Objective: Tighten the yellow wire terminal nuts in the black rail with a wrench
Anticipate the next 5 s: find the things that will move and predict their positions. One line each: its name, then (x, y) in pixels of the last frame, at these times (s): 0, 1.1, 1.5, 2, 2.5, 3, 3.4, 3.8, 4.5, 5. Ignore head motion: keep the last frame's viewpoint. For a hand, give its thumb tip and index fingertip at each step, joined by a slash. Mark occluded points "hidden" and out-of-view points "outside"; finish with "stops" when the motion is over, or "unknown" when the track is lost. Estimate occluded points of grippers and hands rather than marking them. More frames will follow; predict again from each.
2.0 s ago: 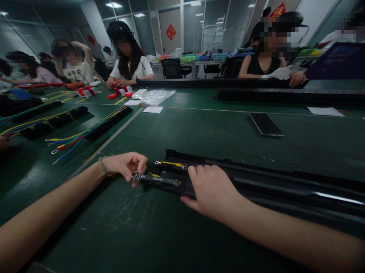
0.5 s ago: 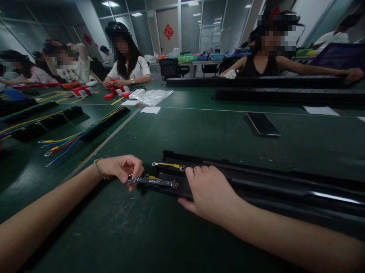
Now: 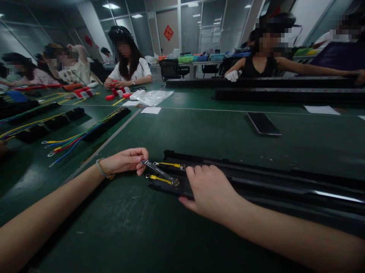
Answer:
silver combination wrench: (160, 173) (158, 175) (159, 173) (153, 182) (155, 177) (159, 172) (156, 177) stops
left hand: (142, 159)/(145, 161) (134, 162)/(137, 167) (135, 161)/(142, 164) (122, 177)/(131, 180) (130, 169)/(136, 170) (133, 163)/(146, 162) (127, 168)/(137, 171) (125, 171)/(135, 175) (125, 170)/(135, 176) (128, 169)/(139, 173)

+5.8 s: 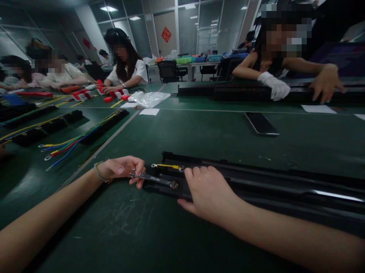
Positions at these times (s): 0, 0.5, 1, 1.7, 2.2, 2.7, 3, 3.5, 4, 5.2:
silver combination wrench: (153, 180) (154, 179) (156, 175) (155, 177) (157, 174) (153, 182) (155, 178) (157, 175) (152, 184) (152, 184)
left hand: (123, 173)/(136, 176) (123, 173)/(136, 176) (126, 169)/(144, 169) (125, 171)/(139, 173) (128, 167)/(146, 165) (118, 176)/(134, 183) (133, 169)/(142, 175) (142, 163)/(144, 166) (130, 181)/(131, 180) (124, 178)/(132, 179)

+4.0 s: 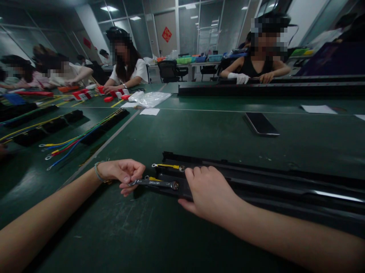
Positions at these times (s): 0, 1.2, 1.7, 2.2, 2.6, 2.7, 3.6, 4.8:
silver combination wrench: (153, 184) (153, 183) (157, 176) (156, 178) (153, 182) (153, 181) (155, 178) (156, 178)
left hand: (131, 181)/(131, 180) (124, 178)/(133, 179) (140, 162)/(138, 168) (135, 166)/(137, 169) (128, 172)/(132, 176) (130, 171)/(133, 175) (135, 168)/(137, 171) (140, 171)/(142, 174)

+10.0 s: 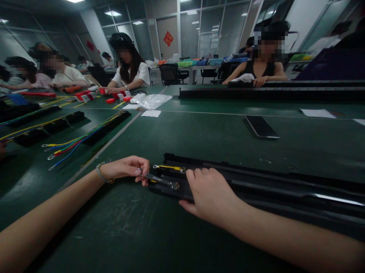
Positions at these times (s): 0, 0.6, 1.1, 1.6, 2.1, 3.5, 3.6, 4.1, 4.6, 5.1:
left hand: (143, 173)/(145, 176) (144, 173)/(145, 177) (145, 174)/(145, 177) (145, 173)/(145, 177) (142, 175)/(143, 179) (139, 178)/(140, 183) (138, 178)/(140, 183) (144, 170)/(146, 175) (141, 173)/(146, 176) (141, 173)/(146, 176)

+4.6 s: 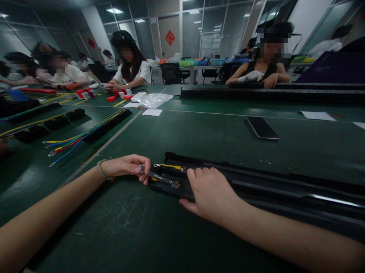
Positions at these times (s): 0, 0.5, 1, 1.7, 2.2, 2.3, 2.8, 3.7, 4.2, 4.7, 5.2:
left hand: (143, 171)/(147, 174) (142, 171)/(148, 174) (143, 172)/(146, 175) (145, 173)/(147, 175) (146, 174)/(148, 176) (146, 174)/(148, 176) (147, 174)/(148, 177) (147, 174)/(149, 176) (145, 176)/(148, 178) (146, 172)/(149, 174) (140, 178)/(145, 181)

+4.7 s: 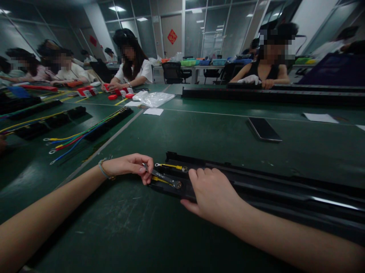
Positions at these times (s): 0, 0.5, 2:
left hand: (147, 171)/(150, 173) (141, 177)/(146, 181) (141, 171)/(151, 169)

